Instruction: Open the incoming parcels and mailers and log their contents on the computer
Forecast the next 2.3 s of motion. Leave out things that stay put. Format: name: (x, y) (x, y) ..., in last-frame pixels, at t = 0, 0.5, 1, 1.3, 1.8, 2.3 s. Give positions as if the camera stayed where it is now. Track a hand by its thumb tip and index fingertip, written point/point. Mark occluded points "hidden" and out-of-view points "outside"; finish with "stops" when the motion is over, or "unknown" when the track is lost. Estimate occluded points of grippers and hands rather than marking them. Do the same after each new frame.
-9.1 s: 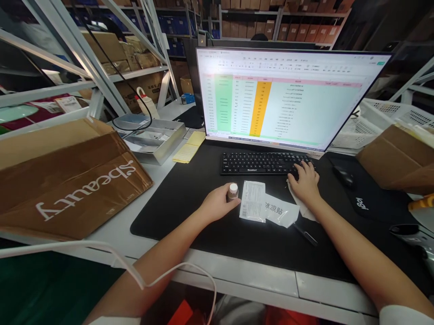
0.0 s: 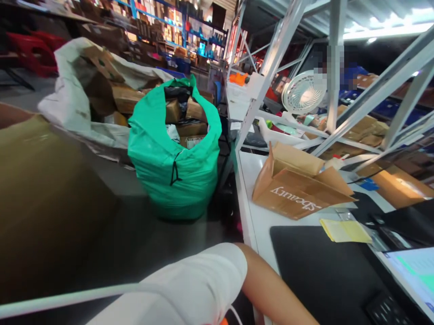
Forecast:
small bottle with white cap: hidden hidden outside outside outside (321, 232)
white sachet packets: hidden hidden outside outside outside (339, 244)

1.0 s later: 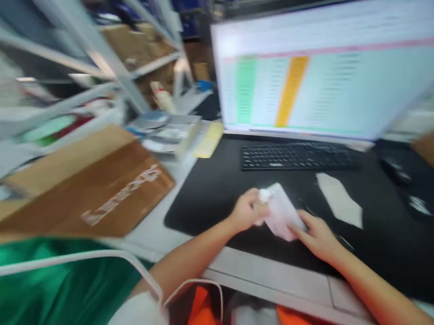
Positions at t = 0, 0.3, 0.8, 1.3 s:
small bottle with white cap: (261, 201) (262, 205) (264, 203) (189, 178)
white sachet packets: (281, 212) (284, 217) (283, 211) (204, 168)
left hand: (281, 215)/(276, 206) (277, 213)/(273, 202) (277, 212)/(268, 196) (201, 178)/(193, 183)

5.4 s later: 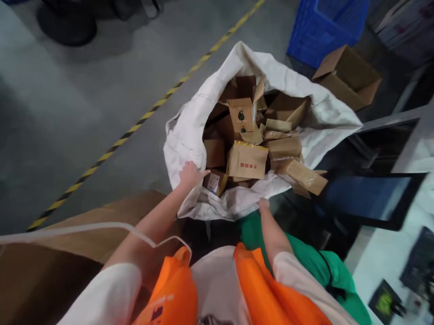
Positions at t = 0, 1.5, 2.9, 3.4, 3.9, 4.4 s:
large white sack of cardboard boxes: (251, 137) (232, 97) outside hidden hidden hidden
small brown parcel with white label: hidden (429, 175) (429, 175) outside outside outside

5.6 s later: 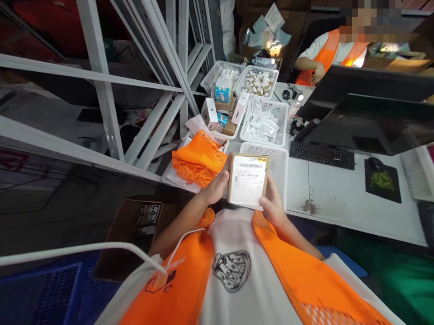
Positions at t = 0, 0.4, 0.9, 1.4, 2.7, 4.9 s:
small brown parcel with white label: (248, 181) (253, 179) (267, 173) (268, 168) (237, 171) (232, 124)
left hand: (227, 170)/(240, 154) (235, 169)/(244, 155) (229, 171)/(244, 156) (237, 181)/(240, 161) (237, 172)/(228, 159) (233, 129)/(217, 121)
right hand: (262, 199)/(262, 170) (267, 197)/(267, 171) (283, 177)/(261, 172) (283, 177)/(270, 172) (249, 179)/(250, 167) (290, 187)/(298, 186)

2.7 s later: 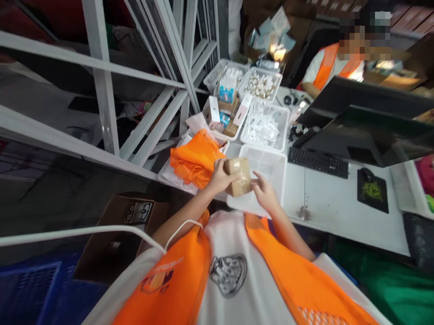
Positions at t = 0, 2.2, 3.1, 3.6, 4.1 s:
small brown parcel with white label: (238, 176) (233, 128) stops
left hand: (238, 177)/(229, 163) (234, 133)/(219, 124) (234, 163)/(229, 155) (230, 199)/(229, 197) (228, 200)/(235, 193)
right hand: (250, 185)/(250, 173) (286, 194)/(294, 194) (286, 194)/(294, 193) (281, 193)/(283, 194) (274, 216)/(275, 213)

